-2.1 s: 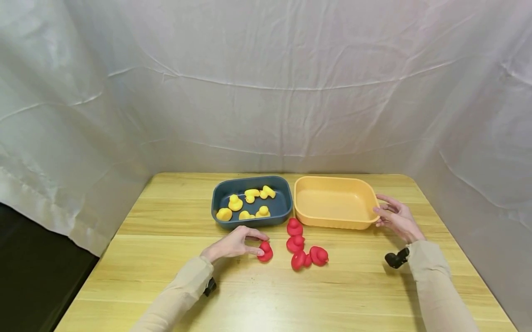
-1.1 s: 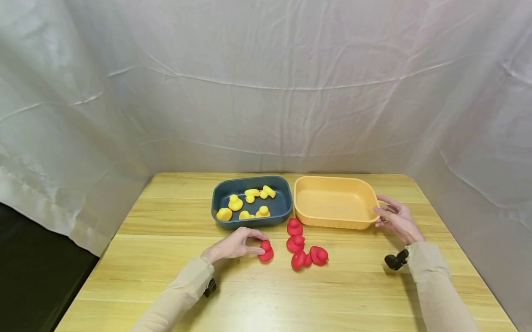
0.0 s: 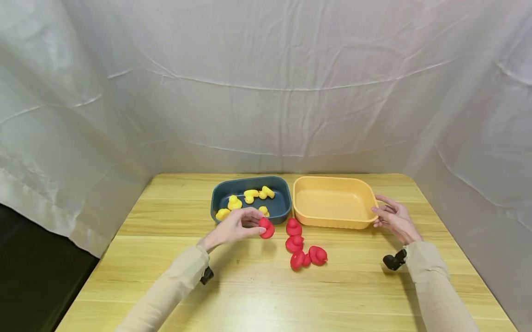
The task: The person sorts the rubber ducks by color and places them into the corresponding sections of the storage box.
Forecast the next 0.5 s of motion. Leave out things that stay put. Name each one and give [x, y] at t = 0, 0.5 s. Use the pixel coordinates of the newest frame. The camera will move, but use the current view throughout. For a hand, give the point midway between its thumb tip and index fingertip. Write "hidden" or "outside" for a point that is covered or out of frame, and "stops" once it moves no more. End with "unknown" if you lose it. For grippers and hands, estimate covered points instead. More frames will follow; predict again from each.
red rubber duck: [266, 228] [272, 213]
left hand: [267, 227] [272, 211]

